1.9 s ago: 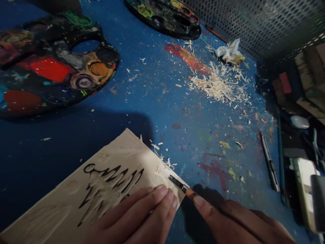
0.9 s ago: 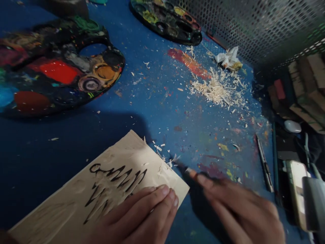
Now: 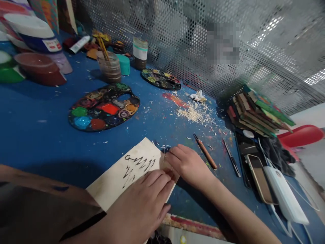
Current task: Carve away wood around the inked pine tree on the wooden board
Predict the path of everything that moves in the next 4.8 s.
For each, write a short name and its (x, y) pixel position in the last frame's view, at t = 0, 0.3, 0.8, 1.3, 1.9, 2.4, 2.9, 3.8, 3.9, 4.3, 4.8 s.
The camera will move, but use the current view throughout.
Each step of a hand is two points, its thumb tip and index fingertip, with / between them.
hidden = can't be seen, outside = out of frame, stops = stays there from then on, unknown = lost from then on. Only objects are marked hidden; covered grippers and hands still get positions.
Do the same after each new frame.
wooden board with inked pine tree: (129, 180) (129, 180) (131, 181) (131, 179) (147, 160) (195, 108) (207, 120) (176, 135) (176, 136) (175, 138) (179, 142)
wood-handled carving gouge: (205, 152) (205, 152) (205, 152) (203, 147) (200, 142) (230, 117) (232, 112) (222, 116) (211, 120) (213, 119) (225, 116)
left hand: (171, 201)/(176, 181) (171, 202)/(178, 179) (170, 200)/(179, 180) (166, 226)/(176, 188) (134, 165)/(168, 166) (209, 103)/(207, 96) (203, 125)/(208, 121) (166, 148)/(182, 151) (165, 149)/(182, 153) (168, 153)/(181, 153) (166, 156)/(184, 160)
right hand: (167, 159)/(169, 161) (165, 157)/(167, 161) (208, 129)/(199, 124) (185, 139)/(183, 133) (201, 147)/(207, 150) (227, 121)/(226, 121) (227, 115)/(221, 113) (209, 126)/(205, 122) (200, 132)/(198, 128) (203, 130)/(201, 136) (212, 129)/(208, 126)

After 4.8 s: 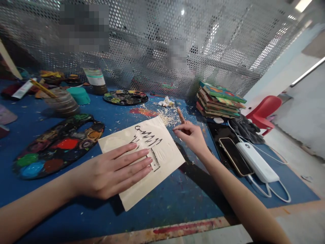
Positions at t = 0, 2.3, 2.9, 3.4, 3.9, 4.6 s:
wooden board with inked pine tree: (141, 156) (102, 217) (148, 202) (152, 202) (121, 197) (118, 199)
wood-handled carving gouge: (181, 117) (185, 177) (195, 138) (174, 167) (167, 167) (162, 167)
left hand: (129, 176)/(149, 172) outside/(124, 226) outside/(155, 216) outside/(155, 212) (149, 230)/(156, 195) (154, 216)/(154, 190)
right hand: (176, 131)/(173, 130) (196, 171)/(190, 163) (195, 145)/(193, 128) (187, 173)/(178, 169) (187, 177)/(172, 170) (177, 172)/(168, 170)

